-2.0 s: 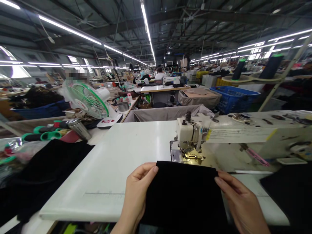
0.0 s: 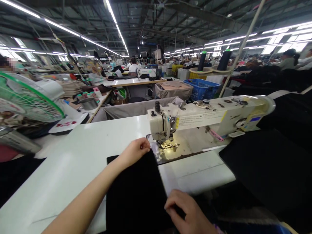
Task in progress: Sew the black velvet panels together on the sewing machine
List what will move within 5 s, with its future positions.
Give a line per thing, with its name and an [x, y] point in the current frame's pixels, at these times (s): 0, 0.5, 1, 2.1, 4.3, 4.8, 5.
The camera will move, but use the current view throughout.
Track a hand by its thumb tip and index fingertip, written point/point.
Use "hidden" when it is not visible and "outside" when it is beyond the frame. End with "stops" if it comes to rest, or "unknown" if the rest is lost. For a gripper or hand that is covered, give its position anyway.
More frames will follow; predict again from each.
black velvet panel: [136, 195] [141, 186] [142, 182] [139, 145] hidden [130, 139] [130, 139]
black velvet panel: hidden hidden hidden hidden [171, 165] [167, 178] [155, 210]
left hand: [147, 151]/[146, 150] [154, 148]/[154, 148] [155, 145]/[155, 143] [159, 161]/[164, 158] [150, 150]/[148, 148] unknown
right hand: [172, 208]/[169, 211] [177, 199]/[170, 203] [178, 197]/[169, 199] [166, 157]/[161, 155] [198, 176]/[191, 170] [244, 174]/[240, 168] outside

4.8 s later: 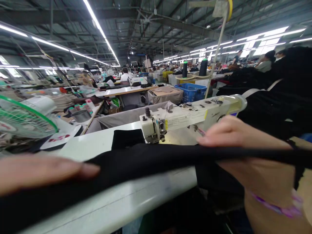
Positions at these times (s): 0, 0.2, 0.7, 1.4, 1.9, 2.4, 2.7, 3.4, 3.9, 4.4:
black velvet panel: [151, 161] [148, 194] [152, 173] [153, 175] [154, 181] [154, 182] [154, 186] [148, 186] [147, 186] [150, 184]
right hand: [200, 151]/[197, 147] [205, 225]/[191, 227] [172, 159]/[172, 161] [167, 152]/[171, 155] [162, 144]/[166, 150] [163, 142]/[165, 147] [165, 150]/[170, 148] [169, 158]/[170, 150] [167, 155]/[168, 156] [175, 156]/[176, 151]

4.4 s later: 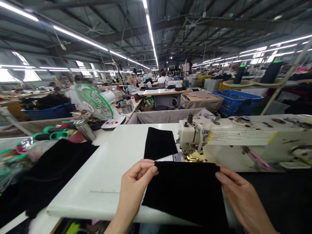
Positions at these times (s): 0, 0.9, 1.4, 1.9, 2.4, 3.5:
black velvet panel: [185, 194] [177, 185] [185, 194] [170, 185] [164, 198] [165, 182]
right hand: [216, 174]/[216, 168] [215, 166]/[214, 165] [214, 168]/[214, 168] [211, 175]/[216, 173] [206, 223]/[197, 222] [211, 222]/[195, 207]

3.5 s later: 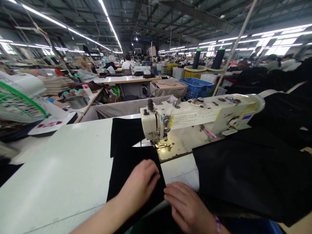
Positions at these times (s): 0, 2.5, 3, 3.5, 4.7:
black velvet panel: [133, 182] [120, 139] stops
black velvet panel: hidden [164, 202] hidden [152, 198] [154, 191]
left hand: [155, 173]/[157, 173] [147, 187]/[139, 190] unknown
right hand: [177, 205]/[162, 198] [186, 182]/[180, 161] unknown

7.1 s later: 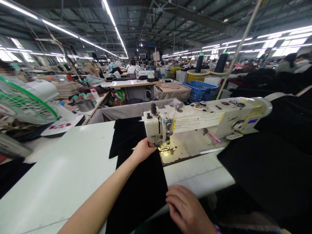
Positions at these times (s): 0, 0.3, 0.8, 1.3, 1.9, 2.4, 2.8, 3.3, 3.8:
black velvet panel: [127, 138] [127, 138] [105, 141] [97, 150] [96, 149] [87, 180] [73, 225] outside outside
black velvet panel: [139, 192] [138, 190] [137, 175] [136, 159] [134, 145] stops
left hand: [153, 149]/[152, 148] [145, 142]/[145, 141] [111, 152]/[107, 148] [105, 159]/[98, 153] [104, 158]/[97, 153] unknown
right hand: [174, 201]/[166, 204] [175, 204]/[165, 203] [169, 186]/[160, 186] [163, 166]/[158, 166] [160, 156]/[157, 156] [167, 174]/[161, 170] [150, 185]/[144, 186] [134, 193]/[139, 194] [150, 183]/[158, 189]

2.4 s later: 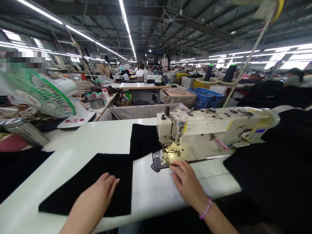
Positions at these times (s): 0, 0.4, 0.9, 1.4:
black velvet panel: [103, 170] [82, 215] hidden hidden
right hand: [175, 173]/[169, 169] [159, 182]/[154, 182] [147, 186]/[150, 188] [161, 178]/[167, 185]

